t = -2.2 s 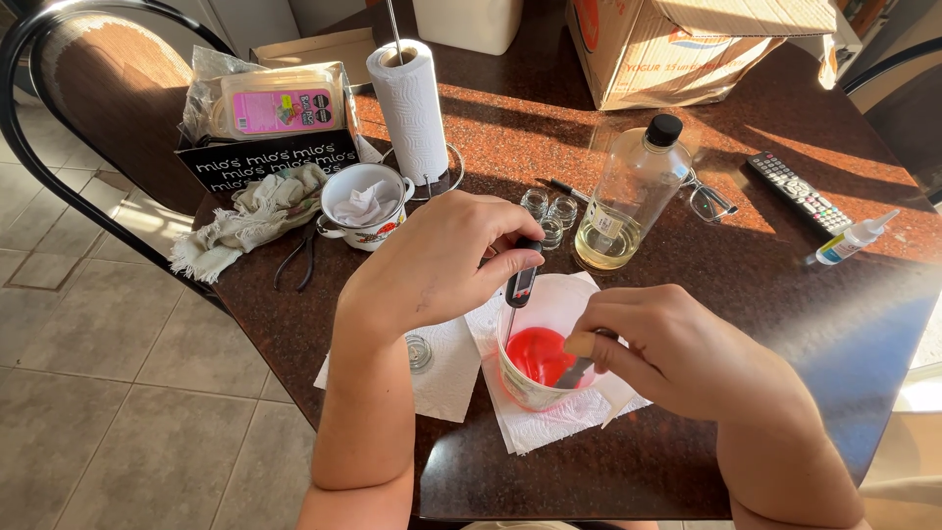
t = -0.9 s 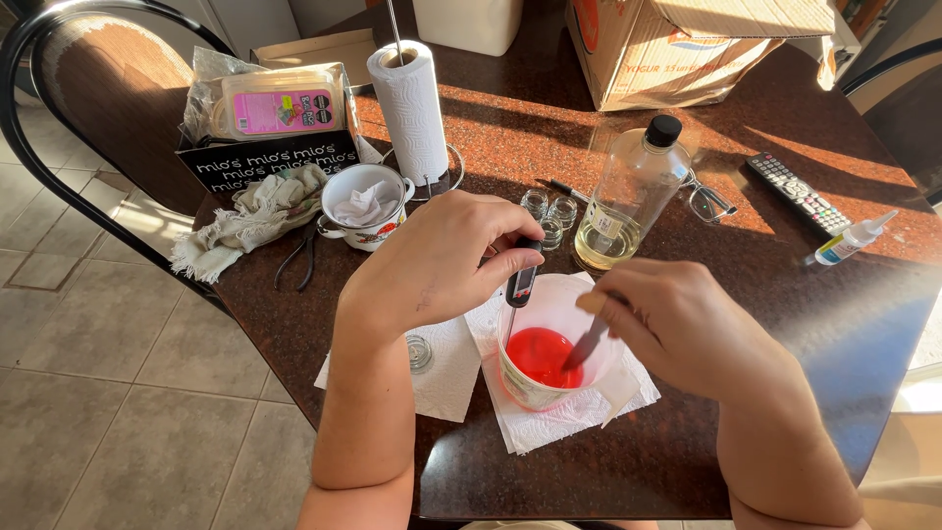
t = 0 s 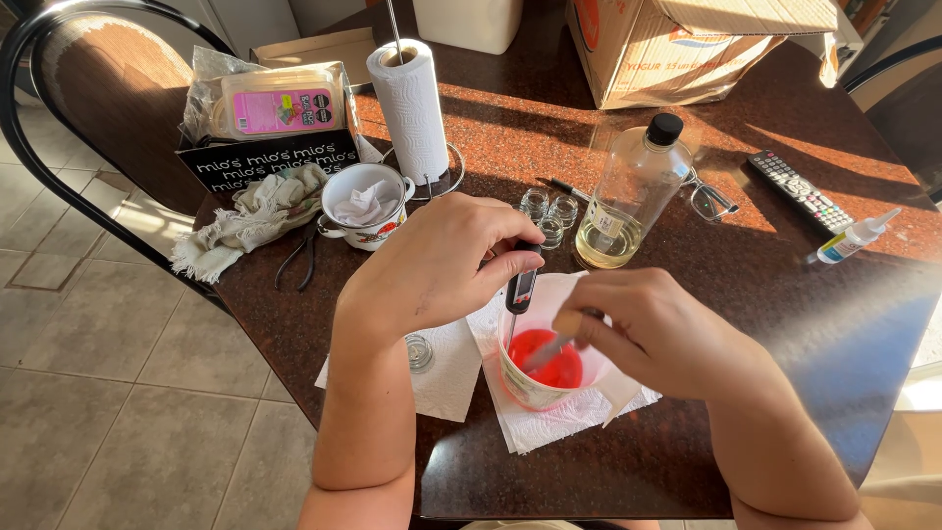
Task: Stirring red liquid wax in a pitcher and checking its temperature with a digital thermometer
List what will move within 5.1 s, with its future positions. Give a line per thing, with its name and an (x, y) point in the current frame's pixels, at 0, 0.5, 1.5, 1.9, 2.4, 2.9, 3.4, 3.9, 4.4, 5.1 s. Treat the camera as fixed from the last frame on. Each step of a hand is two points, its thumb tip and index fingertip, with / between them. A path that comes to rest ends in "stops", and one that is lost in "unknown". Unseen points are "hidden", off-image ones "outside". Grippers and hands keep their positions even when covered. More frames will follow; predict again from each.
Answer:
translucent plastic pitcher: (553, 347) (553, 347) (553, 347) (553, 347) (553, 347) (553, 347) (553, 347) (553, 347) (554, 345) (523, 362)
black digital probe thermometer: (520, 289) (521, 286) (519, 287) (520, 285) (519, 286) (518, 285) (523, 286) (557, 295) (556, 311) (576, 343)
metal table knife: (549, 350) (588, 326) (549, 319) (584, 353) (577, 355) (576, 350) (539, 335) (563, 351) (566, 361) (533, 334)
left hand: (543, 262)/(534, 251) (540, 260)/(535, 249) (539, 263)/(534, 251) (541, 259)/(536, 248) (539, 258)/(535, 249) (536, 258)/(532, 252) (540, 249)/(551, 246) (526, 336)/(495, 223) (565, 420)/(519, 314) (551, 390)/(450, 326)
right hand: (563, 319)/(572, 340) (584, 289)/(609, 317) (567, 292)/(563, 312) (573, 307)/(609, 330) (571, 321)/(580, 339) (572, 311)/(580, 333) (529, 319)/(537, 296) (547, 310)/(563, 330) (558, 327)/(561, 335) (570, 361)/(545, 319)

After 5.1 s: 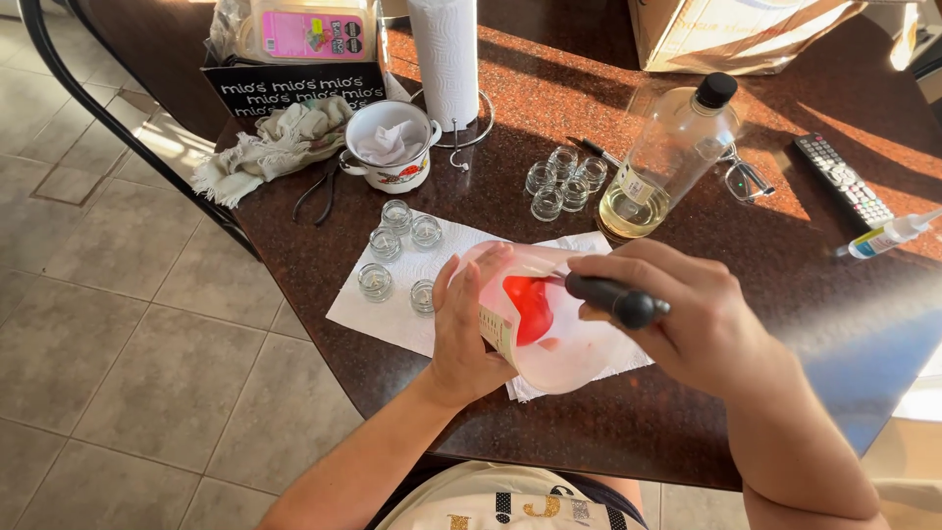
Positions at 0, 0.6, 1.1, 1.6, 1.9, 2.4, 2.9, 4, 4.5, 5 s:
translucent plastic pitcher: (536, 314) (521, 301) (527, 295) (525, 299) (528, 298) (527, 304) stops
black digital probe thermometer: (599, 293) (589, 277) (563, 330) (587, 294) (575, 318) (588, 299) (620, 294) (687, 260) (760, 261) (766, 349)
metal table knife: (556, 280) (543, 291) (538, 302) (533, 313) (530, 320) (540, 286) (566, 304) (611, 273) (662, 293) (674, 354)
left hand: (561, 342)/(471, 265) (542, 311)/(455, 264) (534, 312)/(465, 269) (548, 323)/(464, 269) (539, 319)/(468, 270) (552, 328)/(468, 268) (546, 324)/(472, 272) (542, 314)/(469, 273) (538, 312)/(466, 268) (523, 312)/(472, 275)
right hand: (591, 310)/(570, 266) (584, 290)/(575, 259) (556, 356)/(545, 305) (578, 317)/(569, 268) (573, 342)/(559, 297) (582, 323)/(572, 280) (611, 317)/(602, 276) (679, 271)/(678, 234) (764, 264)/(742, 240) (779, 360)/(769, 320)

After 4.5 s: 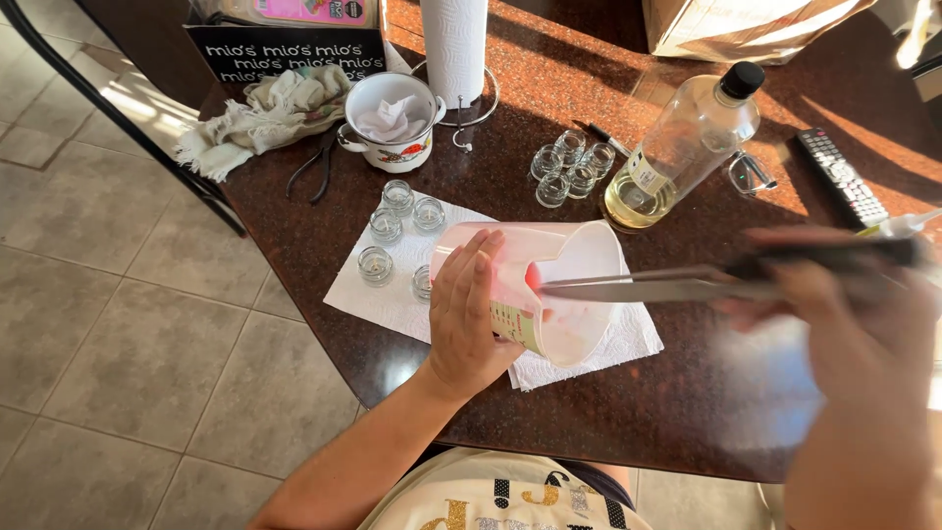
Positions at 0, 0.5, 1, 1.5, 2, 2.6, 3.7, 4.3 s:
black digital probe thermometer: (780, 264) (785, 354) (728, 312) (815, 327) (805, 361) (750, 349) (817, 371) (750, 375)
metal table knife: (677, 291) (690, 354) (653, 311) (707, 326) (705, 353) (671, 354) (712, 352) (671, 373)
left hand: (551, 307)/(484, 262) (536, 306)/(489, 269) (539, 308)/(493, 270) (537, 306)/(490, 270) (513, 302)/(494, 270) (524, 303)/(497, 273) (526, 307)/(493, 275) (532, 306)/(495, 273)
right hand: (785, 267)/(762, 241) (801, 366)/(787, 324) (724, 321)/(719, 284) (844, 343)/(827, 296) (825, 367)/(808, 335) (749, 357)/(742, 321) (839, 384)/(816, 343) (756, 387)/(744, 348)

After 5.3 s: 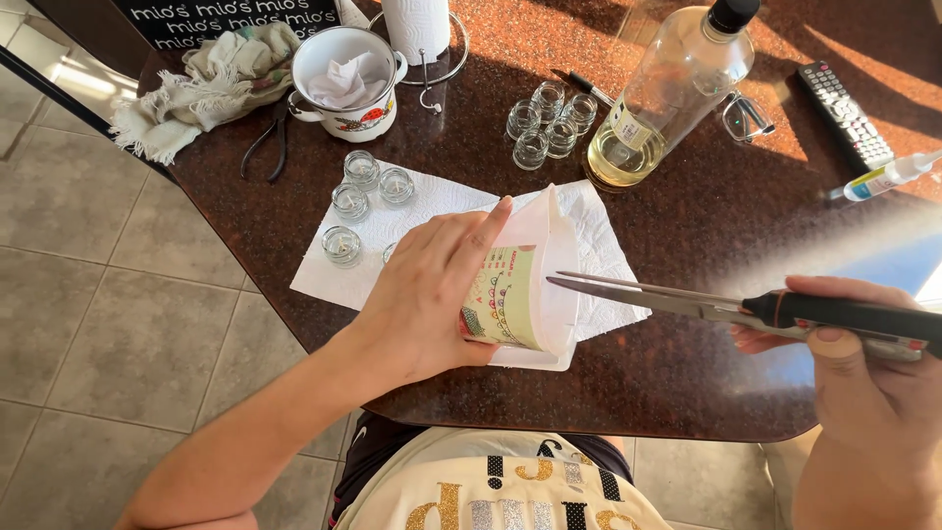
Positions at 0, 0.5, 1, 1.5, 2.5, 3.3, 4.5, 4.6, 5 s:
translucent plastic pitcher: (514, 283) (512, 284) (517, 282) (507, 277) (495, 278) (476, 277) (486, 285) stops
black digital probe thermometer: (798, 311) (764, 326) (763, 327) (749, 328) (784, 358) (808, 426) (640, 359) (623, 352) (646, 389)
metal table knife: (699, 309) (659, 303) (663, 315) (643, 301) (669, 320) (682, 362) (568, 310) (561, 310) (562, 363)
left hand: (497, 352)/(501, 203) (502, 350)/(508, 198) (497, 348)/(500, 196) (516, 313)/(490, 212) (506, 317)/(472, 255) (438, 294)/(450, 292) (432, 303)/(440, 295) (450, 304)/(445, 292) (453, 304)/(443, 286)
right hand: (829, 334)/(804, 280) (771, 347)/(760, 300) (764, 349)/(743, 307) (749, 351)/(731, 297) (788, 377)/(783, 324) (816, 428)/(761, 395) (645, 373)/(629, 322) (613, 367)/(615, 318) (651, 410)/(636, 360)

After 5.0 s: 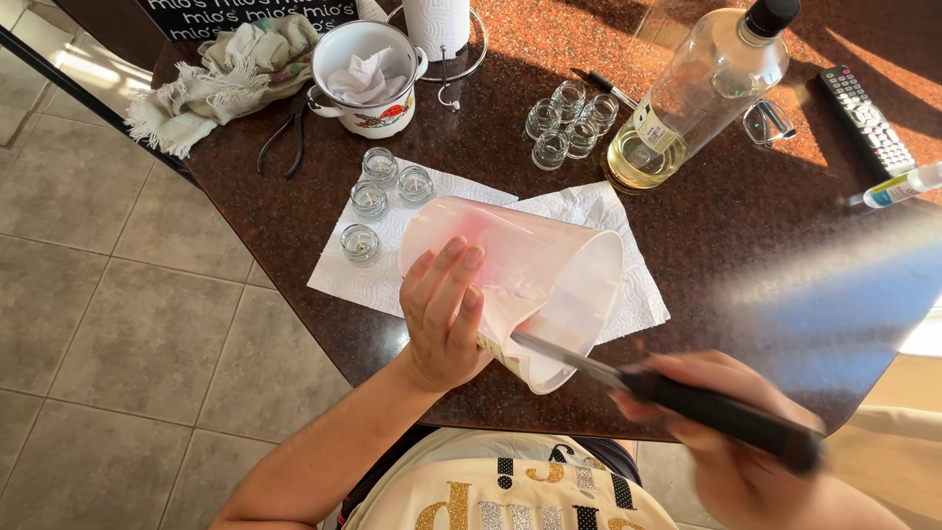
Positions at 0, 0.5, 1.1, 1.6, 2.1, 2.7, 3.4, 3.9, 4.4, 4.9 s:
translucent plastic pitcher: (515, 287) (539, 285) (574, 329) (565, 335) (565, 337) (571, 341) (578, 320) (578, 292) stops
black digital probe thermometer: (680, 397) (820, 398) (653, 357) (818, 380) (819, 442) (771, 459) (659, 319) (612, 241) (627, 229) (573, 217)
metal table knife: (592, 370) (677, 332) (577, 312) (686, 340) (681, 383) (668, 400) (614, 327) (576, 277) (587, 280) (610, 283)
left hand: (479, 307)/(473, 289) (542, 332)/(467, 230) (547, 403)/(534, 253) (521, 415)/(555, 282) (522, 414)/(555, 279) (526, 414)/(552, 274) (532, 377)/(554, 228) (520, 344)/(489, 139) (674, 212)/(712, 198) (589, 192)/(605, 175)
right hand: (685, 419)/(669, 368) (836, 375)/(764, 366) (656, 386)/(622, 319) (893, 435)/(822, 331) (890, 493)/(812, 411) (770, 505)/(740, 413) (665, 348)/(626, 301) (613, 267)/(588, 232) (613, 249)/(618, 260) (617, 246)/(620, 260)

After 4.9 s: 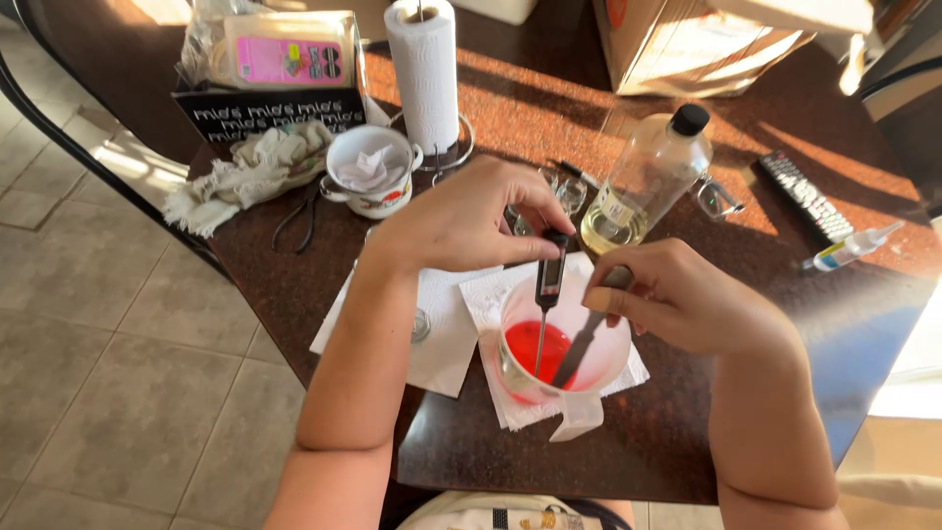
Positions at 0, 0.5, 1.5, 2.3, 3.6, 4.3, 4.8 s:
black digital probe thermometer: (549, 277) (538, 293) (541, 289) stops
metal table knife: (586, 334) (587, 358) (600, 373) (618, 386) (602, 367) (581, 340) (587, 362)
left hand: (560, 256)/(573, 242) (551, 275)/(563, 261) (560, 272)/(571, 261) (555, 269)/(564, 256) (562, 275)/(569, 264) stops
right hand: (588, 301)/(593, 314) (591, 333)/(594, 341) (612, 376)/(599, 383) (604, 406)/(595, 395) (609, 358)/(602, 366) (598, 346)/(587, 356) (610, 362)/(594, 369)

